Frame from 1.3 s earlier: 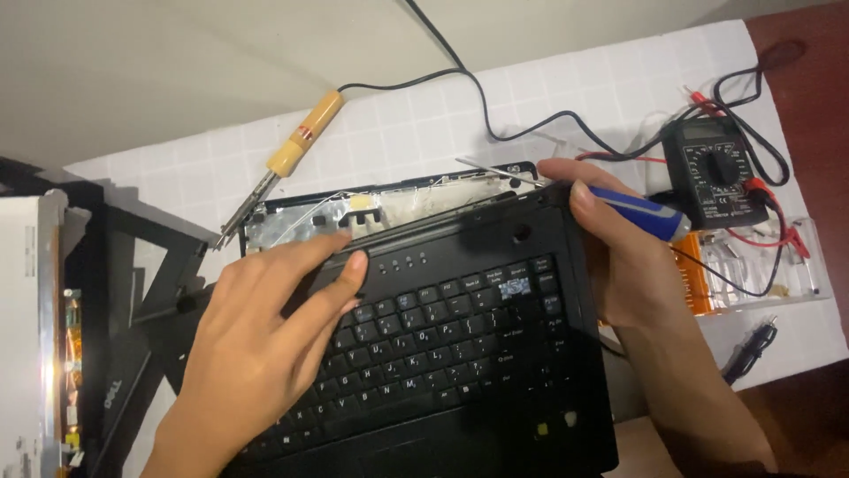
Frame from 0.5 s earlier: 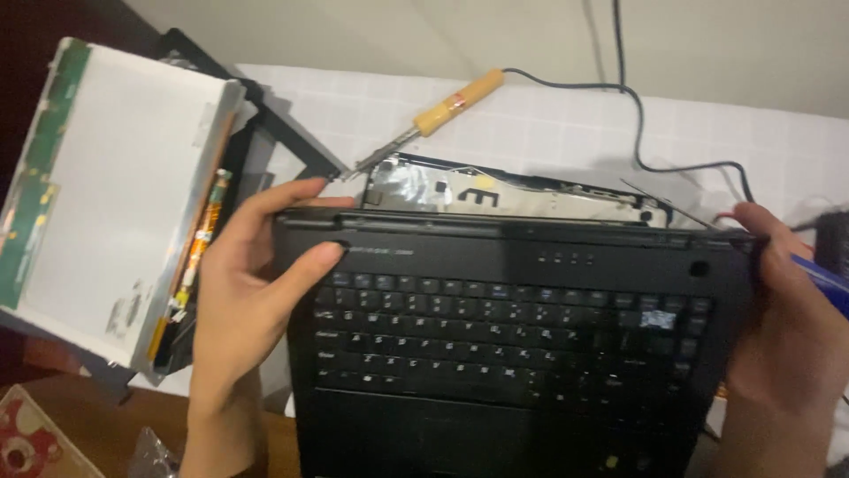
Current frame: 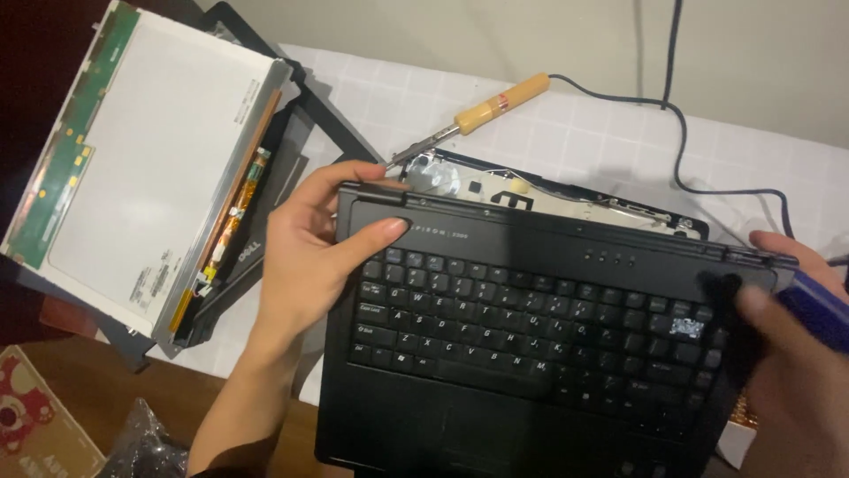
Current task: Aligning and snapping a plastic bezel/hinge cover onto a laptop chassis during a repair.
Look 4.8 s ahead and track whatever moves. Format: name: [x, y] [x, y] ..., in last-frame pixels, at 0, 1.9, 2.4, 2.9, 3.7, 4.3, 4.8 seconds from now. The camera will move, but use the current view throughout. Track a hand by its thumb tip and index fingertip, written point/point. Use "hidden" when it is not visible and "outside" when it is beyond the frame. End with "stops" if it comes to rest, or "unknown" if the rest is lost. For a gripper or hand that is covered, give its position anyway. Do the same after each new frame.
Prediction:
black Inspiron hinge cover strip: [550, 248] [554, 260] [553, 267] [548, 258] [547, 244] [549, 240] [558, 242]
blue-handled screwdriver: [803, 295] hidden hidden hidden [810, 290] [811, 283] [817, 283]
left hand: [398, 225]/[383, 172] [372, 221]/[382, 195] [375, 209]/[384, 204] [388, 200]/[391, 192] [277, 196]/[279, 206] [336, 208]/[342, 177] [406, 189]/[414, 175]

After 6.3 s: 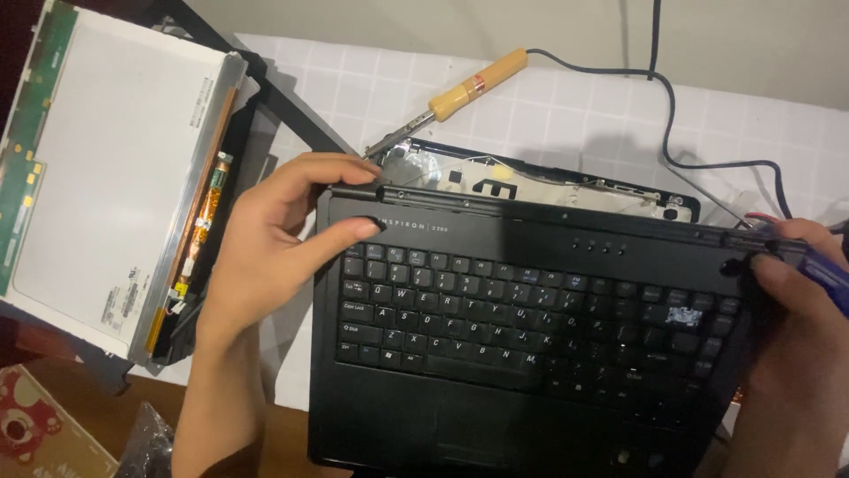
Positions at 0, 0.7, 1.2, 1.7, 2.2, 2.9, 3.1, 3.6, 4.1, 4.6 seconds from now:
blue-handled screwdriver: [800, 256] [775, 244] [784, 251] [779, 253] [776, 251] [786, 258] [781, 260] [783, 257] [774, 258] [760, 235]
left hand: [372, 224]/[370, 179] [370, 218]/[370, 188] [367, 215]/[367, 192] [365, 213]/[368, 195] [360, 199]/[370, 189] [370, 208]/[375, 192] [375, 211]/[372, 188] [369, 226]/[369, 180] [367, 220]/[371, 184] [331, 211]/[367, 171]
right hand: [765, 269]/[777, 235] [758, 258]/[758, 225] [755, 260]/[755, 225] [754, 260]/[754, 224] [752, 255]/[744, 223] [751, 259]/[747, 226] [733, 258]/[745, 222] [739, 262]/[755, 220] [698, 274]/[735, 225] [709, 265]/[746, 215]

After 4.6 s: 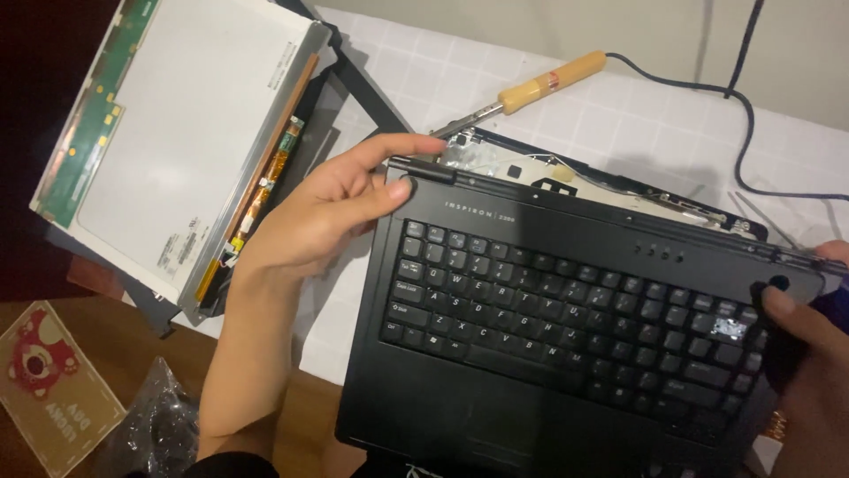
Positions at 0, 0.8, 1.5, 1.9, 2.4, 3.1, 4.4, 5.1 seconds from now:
black Inspiron hinge cover strip: [597, 239] [600, 235] [597, 241] [589, 239] [590, 238] [574, 261] [584, 236] [588, 238]
blue-handled screwdriver: [829, 272] [801, 251] [789, 251] [787, 245] [785, 250] [782, 250] outside outside
left hand: [408, 184]/[442, 151] [416, 184]/[437, 158] [414, 183]/[441, 168] [435, 201]/[438, 174] [436, 187]/[440, 173] [434, 169]/[441, 166] [442, 165]/[439, 160] [448, 190]/[432, 164]
right hand: [768, 296]/[815, 250] [779, 301]/[815, 254] [828, 273]/[811, 264] [821, 272]/[813, 269] [821, 265]/[806, 286] [831, 269]/[804, 263] [773, 273]/[786, 253] [788, 285]/[807, 271]

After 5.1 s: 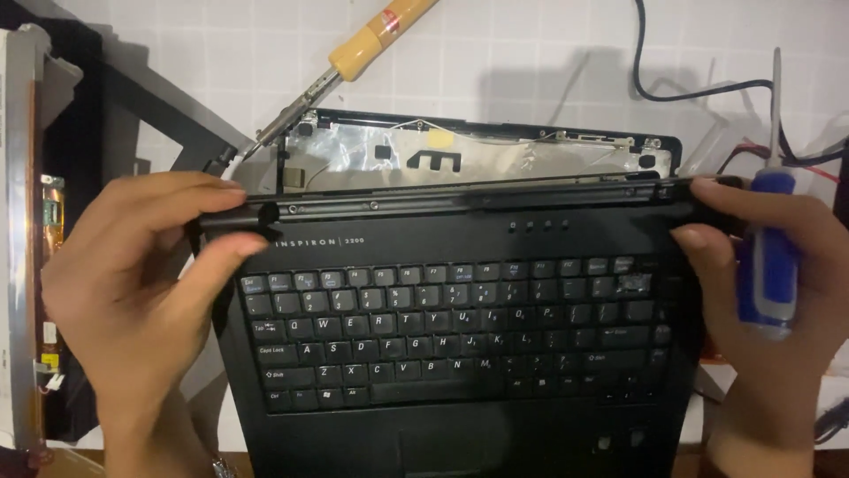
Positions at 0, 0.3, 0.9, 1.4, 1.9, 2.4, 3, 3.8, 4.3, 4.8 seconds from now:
black Inspiron hinge cover strip: [458, 232] [459, 232] [463, 233] [466, 230] [465, 233] [459, 233] [461, 235] [470, 239] stops
blue-handled screwdriver: [771, 219] [775, 215] [778, 224] [782, 224] [781, 220] [773, 220] [771, 220] [787, 208] [806, 210] [811, 209]
left hand: [266, 226]/[234, 199] [257, 222]/[231, 205] [248, 223]/[235, 205] [252, 214]/[241, 199] [251, 219]/[238, 206] [256, 220]/[255, 209] [270, 229]/[267, 211] [298, 258]/[250, 225] [294, 244]/[234, 225] [286, 249]/[238, 228]
right hand: [690, 219]/[708, 196] [698, 209]/[706, 191] [697, 212]/[703, 200] [705, 205]/[708, 204] [708, 203]/[714, 204] [702, 198]/[709, 202] [691, 203]/[698, 214] [740, 209]/[740, 164] [767, 207]/[734, 165] [772, 193]/[737, 173]

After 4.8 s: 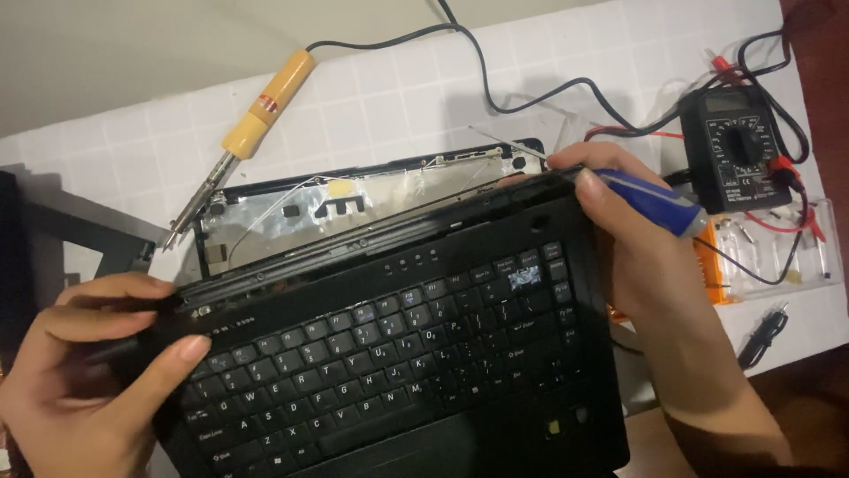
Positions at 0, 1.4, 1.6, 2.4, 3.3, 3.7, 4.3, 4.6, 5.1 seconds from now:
black laptop base with keyboard: [398, 378] [384, 406] [414, 372] [376, 379] stops
black Inspiron hinge cover strip: [361, 279] [327, 297] [369, 263] [310, 239] [318, 274] [317, 275] [327, 260] [342, 258] [349, 269]
blue-handled screwdriver: [617, 186] hidden [600, 184] [518, 322] [482, 286] [490, 290] [479, 299] [456, 309] [461, 313]
left hand: [202, 333]/[146, 329] [124, 335]/[162, 318] [157, 320]/[171, 298] [107, 297]/[113, 279] [169, 306]/[172, 282] [181, 303]/[178, 277] [175, 287]/[170, 267] [158, 291]/[159, 274] [163, 298]/[163, 282]

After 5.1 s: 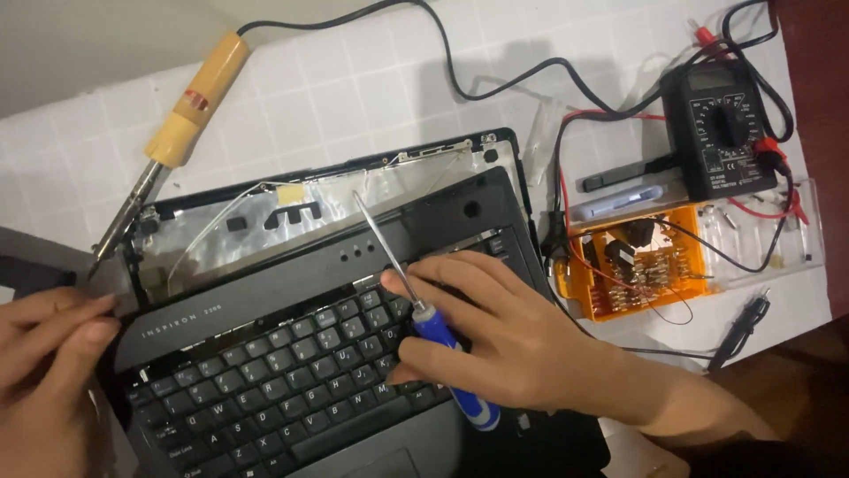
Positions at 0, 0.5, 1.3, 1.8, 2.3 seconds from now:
left hand: [105, 319]/[105, 301] [108, 335]/[100, 316] [110, 346]/[96, 330] [118, 362]/[103, 345] [122, 345]/[127, 317]

